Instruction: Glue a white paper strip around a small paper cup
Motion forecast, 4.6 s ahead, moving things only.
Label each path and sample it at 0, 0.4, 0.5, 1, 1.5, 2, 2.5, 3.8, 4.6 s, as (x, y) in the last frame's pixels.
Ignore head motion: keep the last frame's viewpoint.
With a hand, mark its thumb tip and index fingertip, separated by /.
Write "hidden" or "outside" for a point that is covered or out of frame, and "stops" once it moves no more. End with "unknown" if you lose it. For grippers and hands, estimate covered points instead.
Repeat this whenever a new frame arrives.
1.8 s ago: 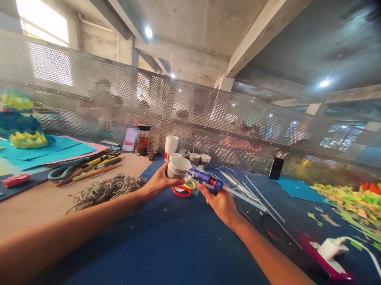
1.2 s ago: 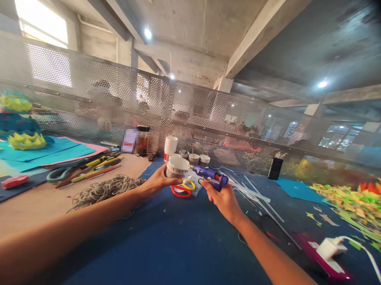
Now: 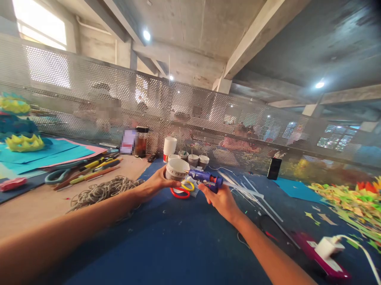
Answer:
small paper cup with white rim band: (177, 170) (176, 170) (177, 171) (175, 171) (175, 169) (176, 168) (181, 177) (172, 178) (173, 178)
blue hot glue gun: (208, 179) (206, 180) (204, 181) (198, 187) (200, 185) (207, 180) (217, 173) (210, 175) (208, 175)
left hand: (182, 185)/(184, 168) (183, 183)/(179, 165) (183, 183)/(178, 166) (180, 182)/(173, 165) (183, 181)/(178, 165) (183, 181)/(183, 166) (178, 178)/(188, 175) (172, 169)/(181, 179) (172, 168)/(182, 179)
right hand: (200, 184)/(206, 198) (198, 185)/(201, 194) (196, 186)/(199, 194) (191, 192)/(194, 194) (193, 191)/(196, 193) (199, 184)/(202, 191) (207, 176)/(206, 188) (203, 181)/(201, 192) (200, 182)/(201, 194)

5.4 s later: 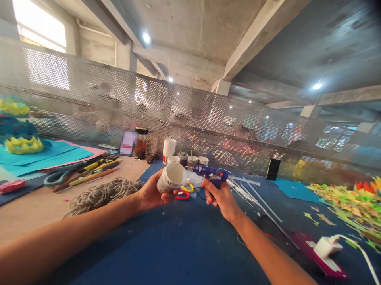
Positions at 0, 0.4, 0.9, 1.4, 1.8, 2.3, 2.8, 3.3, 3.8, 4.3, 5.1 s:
blue hot glue gun: (213, 175) (208, 176) (206, 178) (210, 175) (210, 176) (207, 180) (205, 181) (206, 181) (206, 181) (205, 181) (208, 176)
left hand: (171, 169)/(180, 181) (173, 170)/(182, 183) (173, 170)/(182, 182) (173, 173)/(182, 190) (173, 174)/(182, 191) (173, 172)/(182, 189) (174, 172)/(183, 189) (174, 173)/(184, 189) (174, 173)/(184, 189) (173, 171)/(182, 188) (173, 173)/(181, 189)
right hand: (204, 179)/(203, 191) (200, 182)/(206, 196) (198, 184)/(207, 199) (203, 181)/(203, 192) (202, 182)/(202, 193) (198, 186)/(202, 197) (197, 186)/(197, 188) (197, 187)/(197, 188) (197, 186)/(198, 189) (198, 185)/(199, 188) (200, 183)/(204, 198)

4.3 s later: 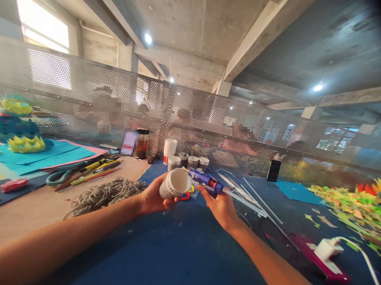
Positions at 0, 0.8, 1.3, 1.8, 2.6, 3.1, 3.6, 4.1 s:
right hand: (198, 186)/(200, 189) (200, 183)/(204, 198) (201, 183)/(202, 196) (199, 185)/(201, 198) (202, 183)/(203, 197) (198, 187)/(205, 203) stops

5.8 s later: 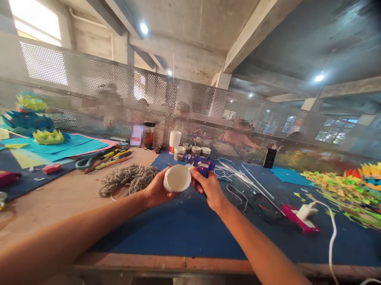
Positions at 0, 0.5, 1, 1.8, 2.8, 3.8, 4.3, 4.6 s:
small paper cup with white rim band: (177, 179) (178, 181) (180, 181) (179, 179) (180, 178) (184, 174) stops
blue hot glue gun: (202, 165) (202, 167) (202, 170) (207, 167) (199, 169) (204, 167) (210, 163) (213, 162)
left hand: (178, 168)/(186, 175) (178, 169)/(185, 176) (178, 169)/(183, 175) (180, 174)/(187, 180) (183, 174)/(189, 173) (186, 178)/(192, 165) (184, 182)/(193, 176) (183, 181)/(192, 173)
right hand: (192, 169)/(192, 182) (192, 171)/(192, 180) (193, 173)/(194, 178) (197, 169)/(197, 182) (182, 182)/(186, 164) (191, 173)/(193, 170) (203, 167)/(202, 168) (210, 169)/(210, 166)

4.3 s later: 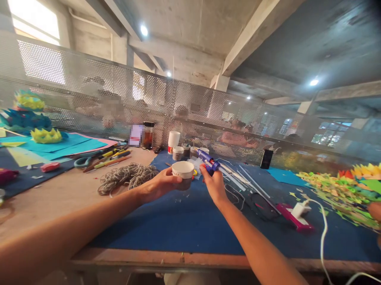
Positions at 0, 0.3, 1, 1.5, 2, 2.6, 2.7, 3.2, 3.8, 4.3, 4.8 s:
blue hot glue gun: (208, 162) (211, 161) (201, 192) (200, 195) (200, 198) (199, 202) (198, 204) (194, 205) stops
left hand: (182, 179)/(191, 174) (181, 179)/(191, 172) (182, 180)/(189, 168) (184, 183)/(189, 168) (184, 185)/(189, 168) (185, 186)/(186, 168) (185, 186)/(186, 168) (186, 190)/(187, 169) (187, 193)/(188, 171) stops
right hand: (201, 166)/(200, 167) (208, 168)/(208, 165) (202, 196)/(202, 189) (202, 199)/(201, 192) (205, 206)/(201, 195) (207, 208)/(200, 199) (210, 208)/(200, 198) (195, 166)/(195, 170) (195, 171)/(195, 174) (195, 172)/(194, 176) (198, 175)/(196, 176)

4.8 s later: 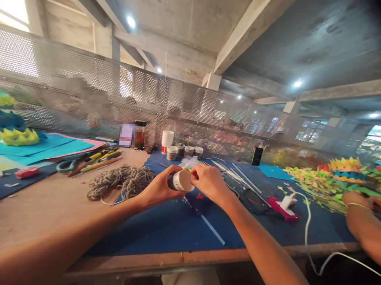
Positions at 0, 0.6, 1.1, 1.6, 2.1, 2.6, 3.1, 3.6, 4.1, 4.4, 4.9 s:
small paper cup with white rim band: (181, 181) (180, 174) (180, 172) (181, 176) (178, 180) (178, 182) (178, 182) (177, 183) stops
left hand: (185, 194)/(185, 174) (184, 184)/(181, 167) (180, 178)/(186, 165) (171, 161)/(174, 164) (176, 167)/(175, 169) (174, 171)/(174, 171) (174, 171)/(175, 173) (174, 171)/(175, 173) (173, 175)/(174, 176) (174, 170)/(175, 173) (172, 176)/(174, 176)
right hand: (194, 175)/(192, 176) (194, 160)/(190, 165) (178, 183)/(182, 166) (181, 185)/(182, 168) (179, 190)/(178, 172) (177, 193)/(176, 173) (177, 193)/(177, 174) (177, 194)/(176, 174) (176, 196)/(175, 175) (177, 194)/(176, 175) (176, 197)/(175, 175)

